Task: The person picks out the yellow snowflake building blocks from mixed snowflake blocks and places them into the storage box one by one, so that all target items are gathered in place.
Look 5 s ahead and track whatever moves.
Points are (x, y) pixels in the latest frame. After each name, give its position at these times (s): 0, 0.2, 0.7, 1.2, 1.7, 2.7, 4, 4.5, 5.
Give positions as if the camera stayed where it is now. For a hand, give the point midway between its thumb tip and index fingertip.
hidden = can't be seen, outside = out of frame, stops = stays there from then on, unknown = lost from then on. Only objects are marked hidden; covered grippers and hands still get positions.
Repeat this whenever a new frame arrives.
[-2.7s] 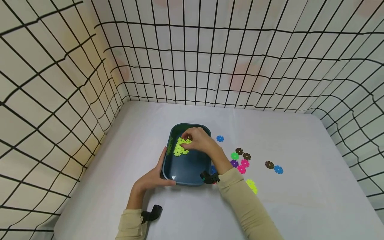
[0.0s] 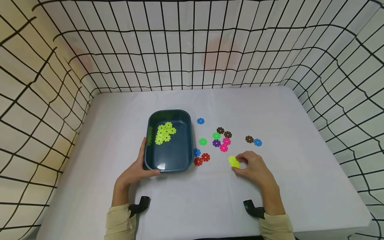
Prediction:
yellow snowflake block: (236, 164) (236, 164) (235, 164) (235, 164) (234, 164) (218, 147) (177, 129) (164, 128) (165, 128)
right hand: (237, 165) (238, 166) (238, 166) (237, 166) (236, 166) (221, 149) (180, 131) (167, 128) (165, 129)

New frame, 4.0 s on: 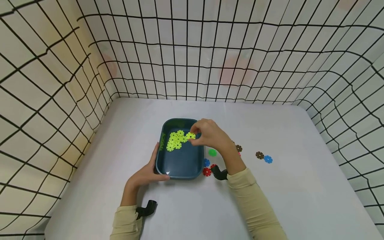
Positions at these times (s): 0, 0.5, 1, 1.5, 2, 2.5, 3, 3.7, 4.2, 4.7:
yellow snowflake block: (191, 136) (179, 134) (179, 134) (182, 137) (183, 139) (183, 140) (183, 143) stops
right hand: (193, 138) (181, 135) (179, 135) (184, 138) (184, 140) (185, 140) (184, 140) (179, 137) (181, 137) (200, 141)

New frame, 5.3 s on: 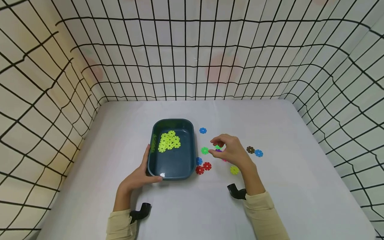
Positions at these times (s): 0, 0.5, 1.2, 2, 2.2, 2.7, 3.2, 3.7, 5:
right hand: (213, 148) (224, 158) (232, 165) (236, 171) stops

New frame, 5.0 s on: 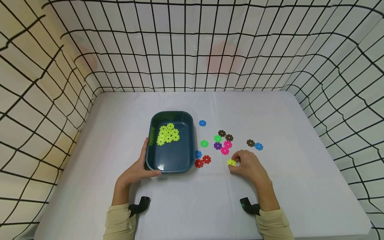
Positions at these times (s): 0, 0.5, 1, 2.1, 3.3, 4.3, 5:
yellow snowflake block: (232, 163) (220, 147) (197, 133) (172, 122) (178, 129) stops
right hand: (234, 164) (222, 148) (200, 135) (174, 123) (177, 124) (186, 124) (209, 138)

